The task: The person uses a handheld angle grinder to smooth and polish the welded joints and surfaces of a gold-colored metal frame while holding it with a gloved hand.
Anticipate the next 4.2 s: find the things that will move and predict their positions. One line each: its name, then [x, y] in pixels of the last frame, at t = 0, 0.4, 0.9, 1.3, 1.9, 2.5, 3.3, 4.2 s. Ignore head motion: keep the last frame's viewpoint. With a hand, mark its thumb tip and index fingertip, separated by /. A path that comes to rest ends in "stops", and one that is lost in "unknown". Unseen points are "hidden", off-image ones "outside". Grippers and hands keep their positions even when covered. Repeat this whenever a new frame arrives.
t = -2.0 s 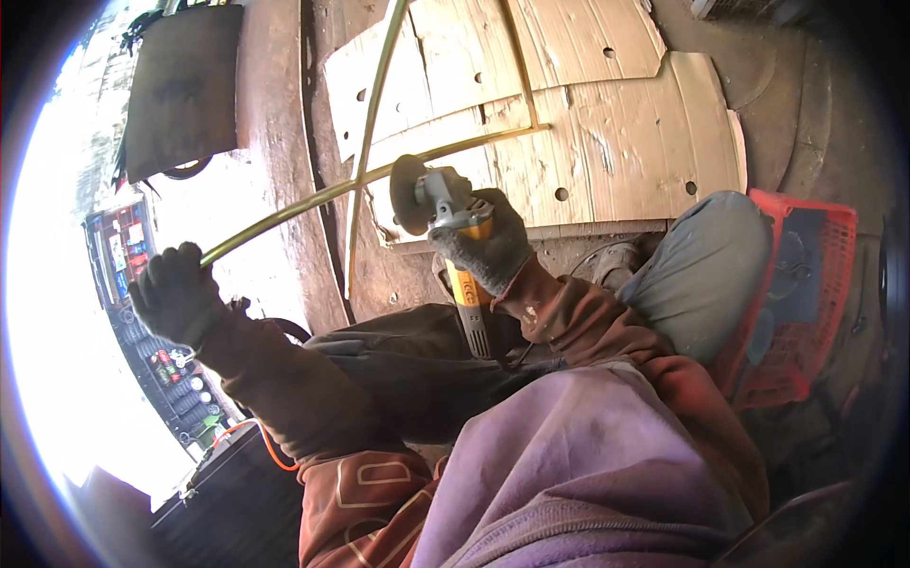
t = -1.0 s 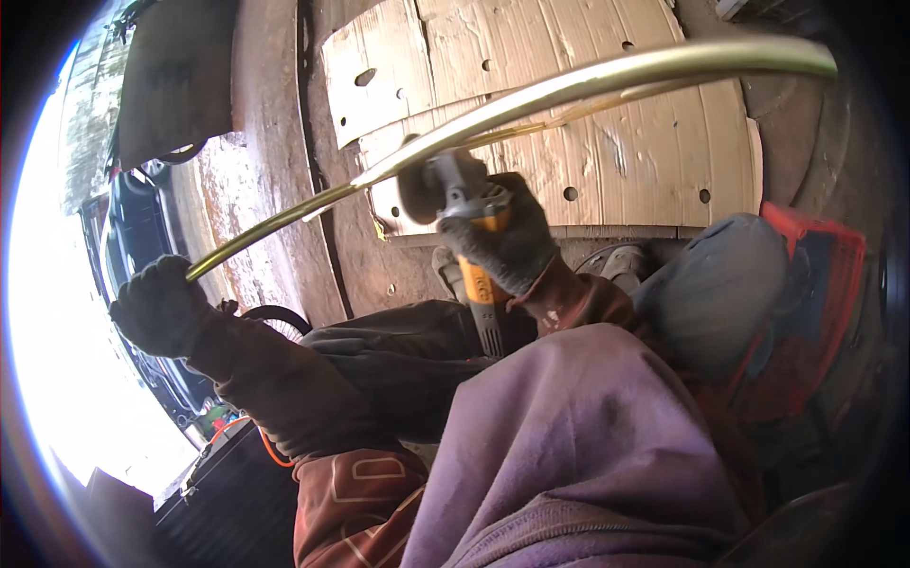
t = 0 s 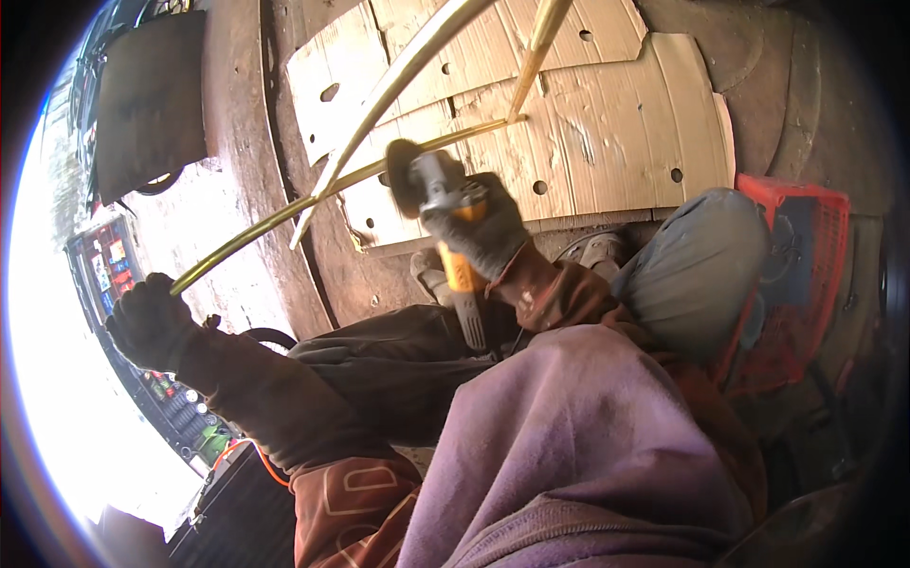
gold metal tube frame: [318, 196] [315, 193] [317, 192] [319, 190] [325, 196] [330, 189] [296, 201] [407, 151]
yellow and gray angle grinder: [454, 253] [447, 252] [443, 257] [429, 264] [460, 246] [488, 234] [519, 236] [595, 247]
left hand: [153, 291]/[159, 298] [155, 284]/[161, 291] [157, 281]/[162, 285] [170, 282]/[165, 285] [176, 293]/[177, 302] [156, 282]/[161, 298] [73, 290]/[103, 298] unknown
right hand: [433, 216]/[458, 186] [426, 214]/[450, 186] [418, 232]/[442, 194] [405, 237]/[428, 198] [438, 215]/[459, 189] [462, 195]/[477, 181] [524, 219]/[528, 214] [722, 285]/[717, 277]

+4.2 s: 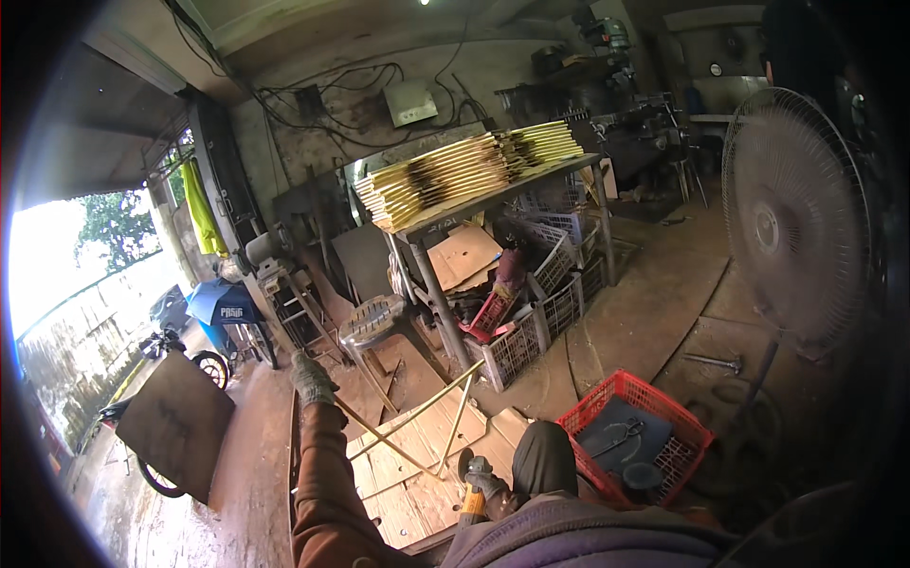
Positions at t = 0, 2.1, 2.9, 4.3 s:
gold metal tube frame: [382, 437] [334, 508] [339, 502] [331, 514]
yellow and gray angle grinder: [475, 496] [429, 497] [423, 503] [411, 504]
left hand: [293, 349]/[313, 365] [215, 461]/[221, 472] [215, 457]/[219, 469] [238, 485]/[243, 482]
right hand: [555, 468]/[556, 471] [416, 480]/[420, 486] [409, 485]/[413, 489] [398, 493]/[408, 492]

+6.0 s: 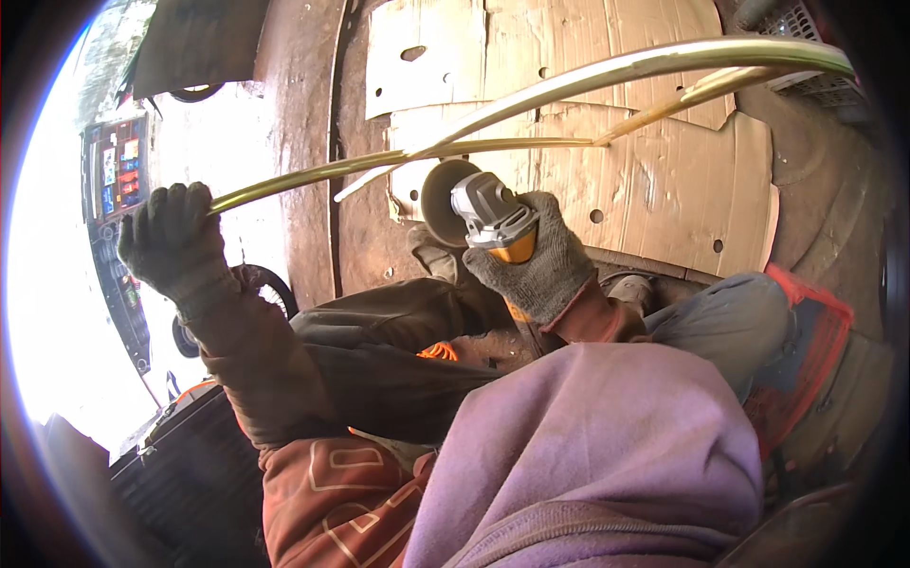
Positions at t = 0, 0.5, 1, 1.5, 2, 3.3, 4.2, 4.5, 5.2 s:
gold metal tube frame: [405, 155] [394, 164] [390, 163] [407, 166] [417, 170] [410, 167] [391, 165] [386, 166] [404, 161]
yellow and gray angle grinder: [509, 263] [526, 250] [549, 246] [562, 250] [567, 262] [564, 251] [567, 247] [578, 232] [527, 260]
left hand: [152, 215]/[157, 237] [133, 227]/[152, 248] [160, 214]/[180, 235] [120, 260]/[150, 280] [107, 289]/[142, 306] [106, 275]/[145, 291] [117, 241]/[150, 264] [117, 243]/[151, 261] [117, 251]/[151, 267]
right hand: [476, 255]/[514, 208] [514, 212]/[535, 193] [540, 198]/[560, 192] [560, 197]/[565, 208] [566, 206]/[564, 209] [563, 203]/[567, 201] [563, 198]/[573, 195] [572, 179]/[580, 176] [521, 214]/[527, 199]

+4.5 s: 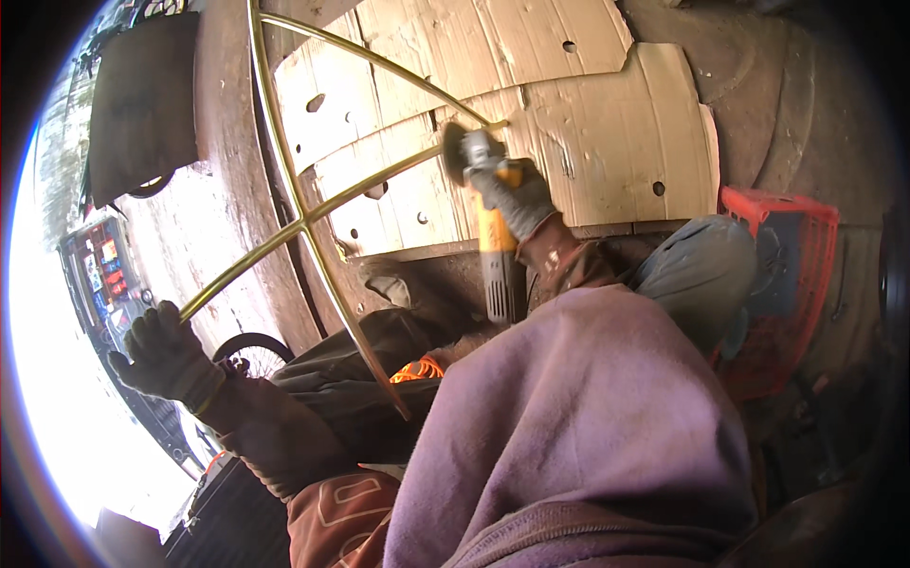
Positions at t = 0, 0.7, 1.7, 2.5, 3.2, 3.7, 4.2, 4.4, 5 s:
gold metal tube frame: [304, 222] [311, 215] [315, 214] [308, 212] [305, 206] [294, 213] [303, 203] stops
yellow and gray angle grinder: [495, 224] [438, 271] [466, 258] [467, 249] [461, 247] [431, 274] [429, 268] [478, 234] [475, 235]
left hand: [113, 349]/[142, 356] [115, 355]/[142, 361] [117, 348]/[154, 366] [110, 345]/[142, 368] [108, 341]/[143, 360] [96, 341]/[137, 364] [90, 339]/[127, 354] [80, 353]/[115, 360] [84, 350]/[125, 356]
right hand: [471, 176]/[483, 170] [415, 231]/[423, 214] [443, 218]/[456, 200] [447, 206]/[453, 198] [440, 203]/[445, 201] [400, 231]/[401, 216] [404, 223]/[412, 204] [462, 180]/[465, 179] [455, 186]/[455, 189]

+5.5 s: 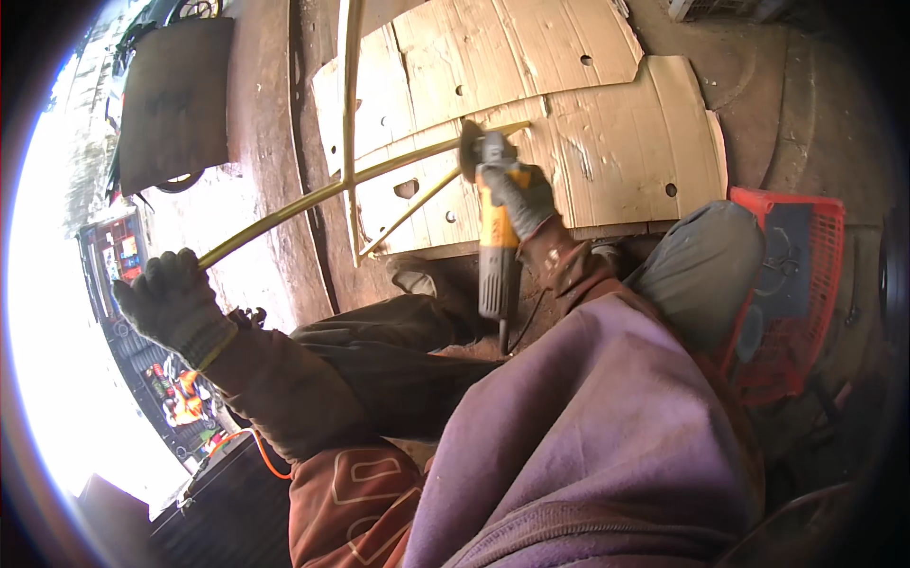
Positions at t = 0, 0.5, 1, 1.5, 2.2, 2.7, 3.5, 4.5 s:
yellow and gray angle grinder: [498, 223] [524, 213] [455, 258] [497, 228] [462, 241] [422, 263] [498, 212] [505, 223]
left hand: [118, 284]/[151, 306] [111, 305]/[145, 321] [104, 286]/[133, 307] [103, 285]/[128, 309] [156, 255]/[161, 276] [116, 277]/[145, 299] [121, 272]/[149, 297] [119, 257]/[147, 272]
right hand: [477, 177]/[487, 182] [521, 162]/[519, 166] [435, 218]/[454, 196] [475, 182]/[480, 184] [438, 202]/[457, 182] [399, 227]/[416, 202] [500, 158]/[499, 169] [494, 175]/[490, 178]

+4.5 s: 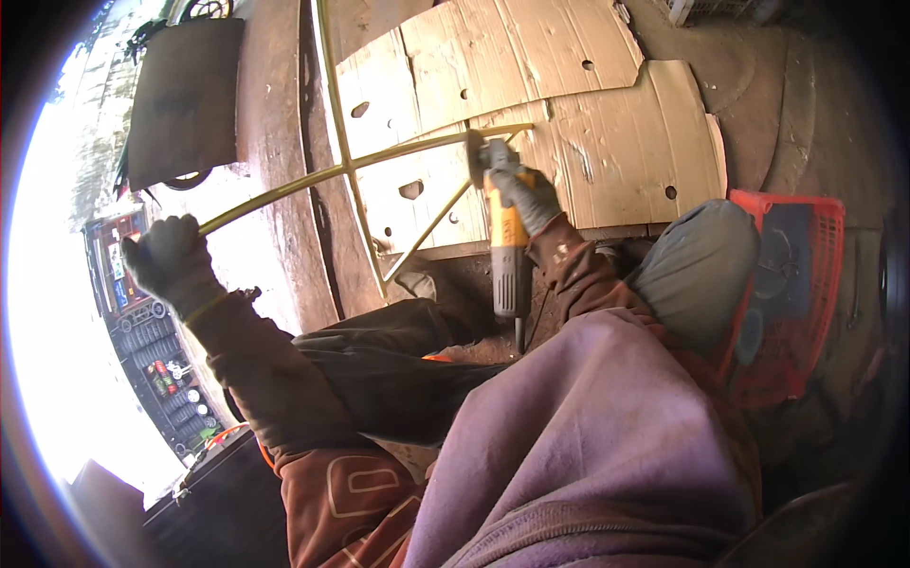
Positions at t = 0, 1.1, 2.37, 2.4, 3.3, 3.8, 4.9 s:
gold metal tube frame: [348, 166] [363, 127] [352, 196] [352, 195] [356, 188] stops
yellow and gray angle grinder: [506, 223] [485, 246] [506, 211] [501, 212] [501, 216] [483, 236] [447, 266]
left hand: [127, 241]/[154, 258] [120, 147]/[143, 183] [167, 268]/[192, 293] [165, 268]/[192, 294] [167, 259]/[191, 290] [166, 260]/[198, 291] [148, 272]/[178, 291]
right hand: [496, 175]/[493, 179] [472, 194]/[466, 187] [504, 165]/[501, 172] [504, 164]/[499, 171] [510, 155]/[497, 169] [471, 191]/[469, 200] [421, 225]/[432, 206]

